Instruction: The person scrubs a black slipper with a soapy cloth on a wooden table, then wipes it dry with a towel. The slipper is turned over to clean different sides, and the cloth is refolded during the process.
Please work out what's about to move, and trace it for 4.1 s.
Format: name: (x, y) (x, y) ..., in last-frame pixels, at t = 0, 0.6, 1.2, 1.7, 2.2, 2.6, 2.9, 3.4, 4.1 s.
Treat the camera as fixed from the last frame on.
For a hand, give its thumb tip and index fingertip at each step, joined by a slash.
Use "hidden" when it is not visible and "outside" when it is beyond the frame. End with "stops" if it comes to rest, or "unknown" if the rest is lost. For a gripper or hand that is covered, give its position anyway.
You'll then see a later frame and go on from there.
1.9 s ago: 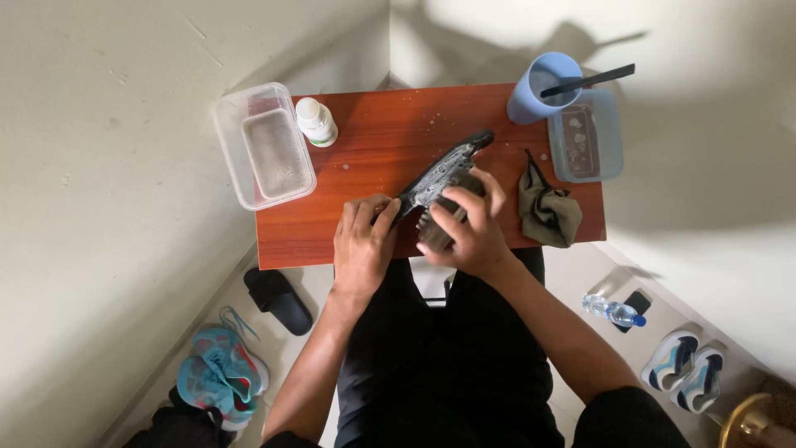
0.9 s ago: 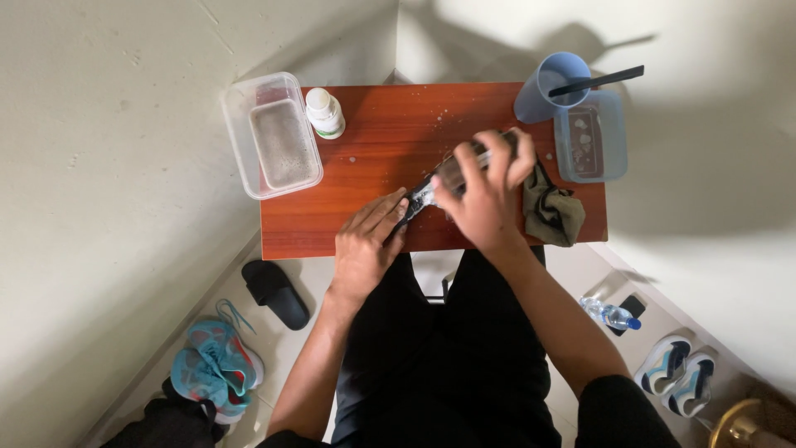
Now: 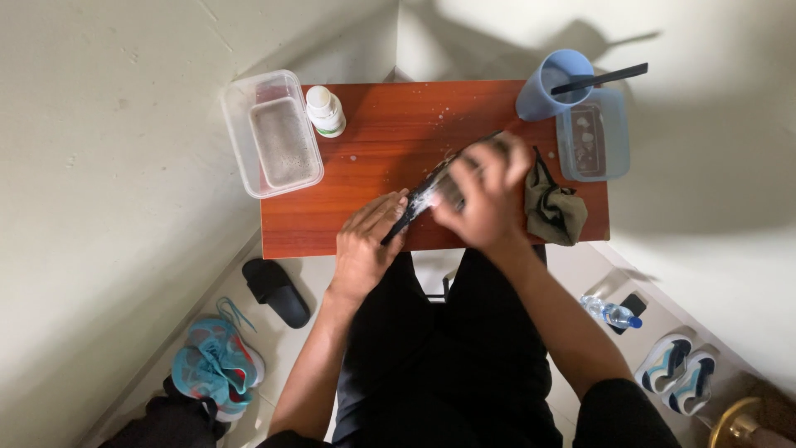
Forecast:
brown scrubbing brush: (475, 174) (506, 160) (520, 153) (513, 155) (504, 164) (469, 216) (506, 162) (491, 172) (475, 193)
left hand: (408, 223)/(409, 207) (407, 221)/(406, 204) (406, 222)/(404, 202) (404, 219)/(402, 198) (404, 218)/(403, 196) stops
right hand: (436, 194)/(454, 169) (474, 172)/(494, 152) (500, 160)/(523, 139) (497, 161)/(517, 141) (487, 166)/(505, 147) (442, 254)/(465, 222) (493, 165)/(513, 152) (474, 180)/(495, 164) (444, 209)/(477, 176)

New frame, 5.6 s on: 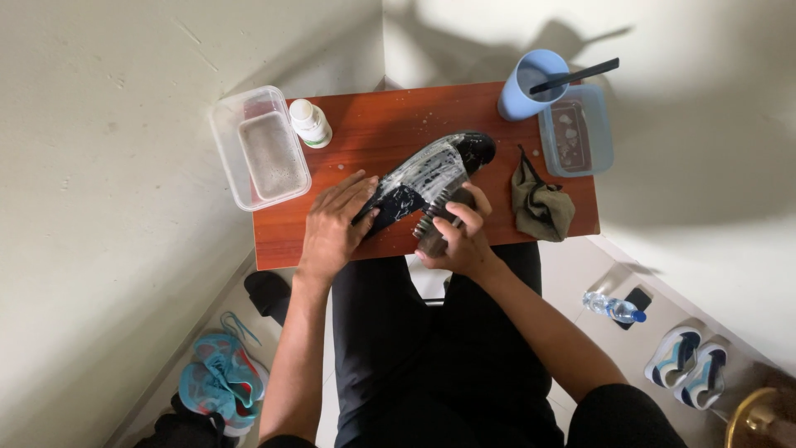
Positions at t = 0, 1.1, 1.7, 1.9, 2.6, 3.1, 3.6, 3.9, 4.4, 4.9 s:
brown scrubbing brush: (445, 220) (479, 219) (468, 184) (448, 202) (485, 189) (477, 212) (455, 229) (469, 217) (455, 226) (457, 227)
left hand: (379, 209)/(377, 189) (392, 222)/(378, 191) (420, 235)/(412, 204) (418, 236)/(412, 203) (419, 237)/(413, 203) (418, 237)/(412, 203) (416, 236)/(411, 204) (417, 236)/(411, 204) (415, 236)/(409, 207) (406, 243)/(409, 205)
right hand: (414, 251)/(435, 223) (452, 239)/(480, 206) (443, 194)/(458, 170) (423, 218)/(436, 187) (463, 194)/(481, 176) (448, 221)/(476, 197) (422, 248)/(452, 221) (438, 228)/(470, 203) (421, 249)/(451, 223) (426, 244)/(455, 220)

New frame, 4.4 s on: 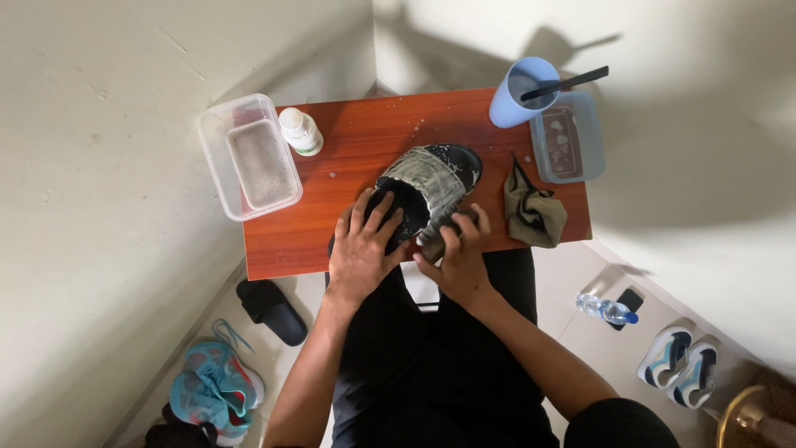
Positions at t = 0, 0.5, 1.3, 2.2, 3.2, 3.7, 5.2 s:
brown scrubbing brush: (446, 233) (448, 233) (455, 211) (420, 212) (425, 205) (424, 209) (438, 198)
left hand: (407, 243)/(400, 214) (398, 250)/(400, 212) (405, 259)/(398, 212) (382, 246)/(376, 210) (386, 249)/(380, 213) stops
right hand: (413, 257)/(442, 230) (418, 251)/(447, 227) (419, 234)/(444, 203) (388, 234)/(400, 210) (394, 226)/(406, 204) (395, 232)/(408, 208) (406, 213)/(419, 198)

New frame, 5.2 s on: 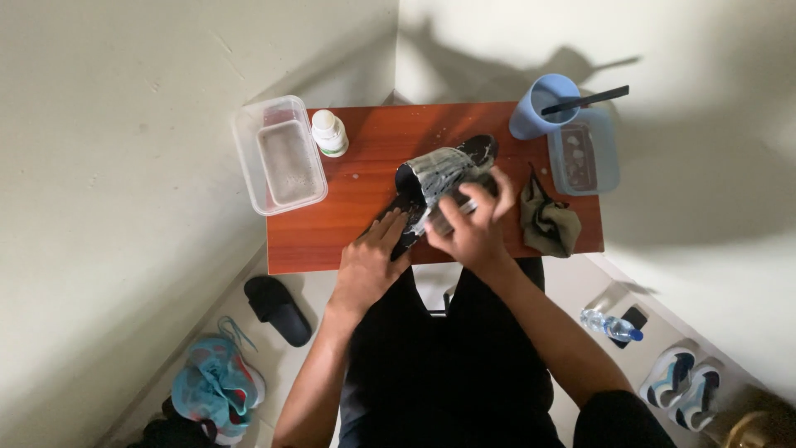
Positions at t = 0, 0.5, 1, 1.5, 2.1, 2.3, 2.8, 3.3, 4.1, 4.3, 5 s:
brown scrubbing brush: (463, 203) (446, 216) (456, 206) (477, 178) (496, 165) (451, 215) (482, 185) (500, 165) (460, 204) (481, 185) (477, 206)
right hand: (430, 216)/(445, 202) (410, 231)/(426, 213) (423, 216)/(438, 199) (440, 195)/(459, 173) (459, 178)/(482, 158) (417, 236)/(433, 215) (441, 197)/(463, 181) (462, 178)/(486, 156) (423, 220)/(444, 202) (444, 196)/(469, 178) (436, 218)/(459, 197)

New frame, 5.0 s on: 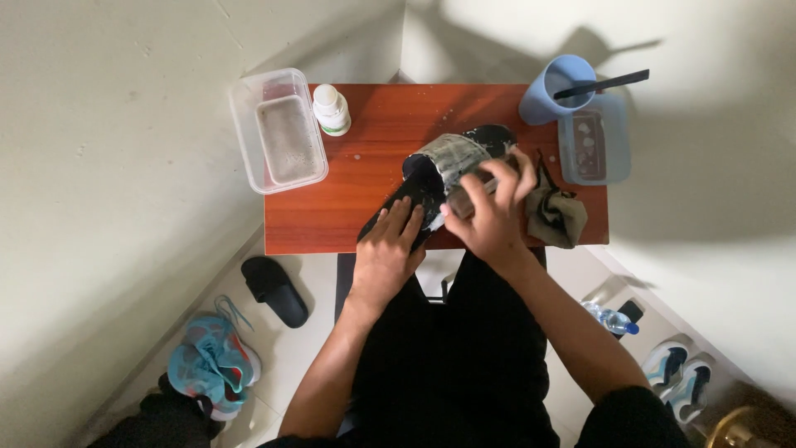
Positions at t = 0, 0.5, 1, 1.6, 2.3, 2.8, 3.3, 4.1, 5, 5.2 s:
soapy black slipper: (434, 187) (436, 189) (436, 191) (435, 200) (432, 200) (433, 200) (431, 203) (438, 184) (428, 186) (427, 186)
brown scrubbing brush: (481, 190) (477, 199) (475, 196) (490, 178) (487, 171) (487, 163) (486, 165) (462, 192) (460, 161) (440, 176)
left hand: (421, 239)/(421, 207) (424, 242)/(425, 211) (424, 246)/(428, 214) (432, 246)/(429, 216) (428, 238)/(430, 215) (428, 238)/(428, 218) (421, 251)/(406, 200) (396, 205)/(407, 187) (404, 219)/(399, 185) (406, 220)/(399, 188)
right hand: (438, 202)/(464, 181) (437, 219)/(458, 195) (438, 220)/(457, 196) (459, 191)/(477, 171) (454, 186)/(472, 164) (457, 172)/(472, 148) (455, 174)/(469, 151) (424, 226)/(439, 199) (423, 174)/(443, 152) (406, 194)/(418, 172)

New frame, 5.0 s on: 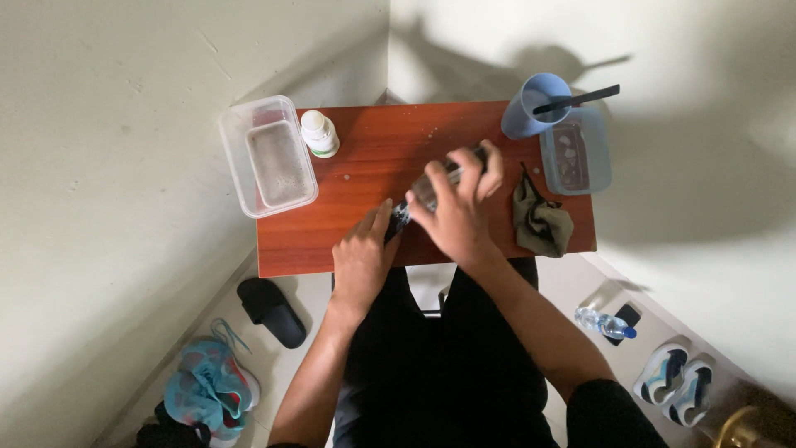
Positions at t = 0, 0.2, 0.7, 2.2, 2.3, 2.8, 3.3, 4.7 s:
soapy black slipper: (419, 202) (418, 201) (419, 204) (420, 209) (423, 207) (428, 216) stops
brown scrubbing brush: (448, 178) (428, 193) (436, 185) (512, 180) (515, 182) (596, 166) (617, 137) (645, 210)
olive green cloth: (542, 224) (542, 224) (542, 224) (542, 224) (542, 224) (542, 224) (571, 229) (559, 301)
left hand: (396, 236)/(389, 203) (398, 237)/(390, 206) (397, 242)/(389, 211) (392, 213)/(388, 201) (392, 209)/(394, 195) (533, 196)/(536, 179) (569, 203)/(574, 191) (568, 309)/(580, 308)
right hand: (412, 192)/(430, 170) (397, 211)/(408, 190) (406, 201)/(416, 181) (507, 193)/(518, 157) (515, 187)/(527, 154) (589, 167)/(601, 167) (590, 148)/(611, 144) (560, 302)/(556, 301)

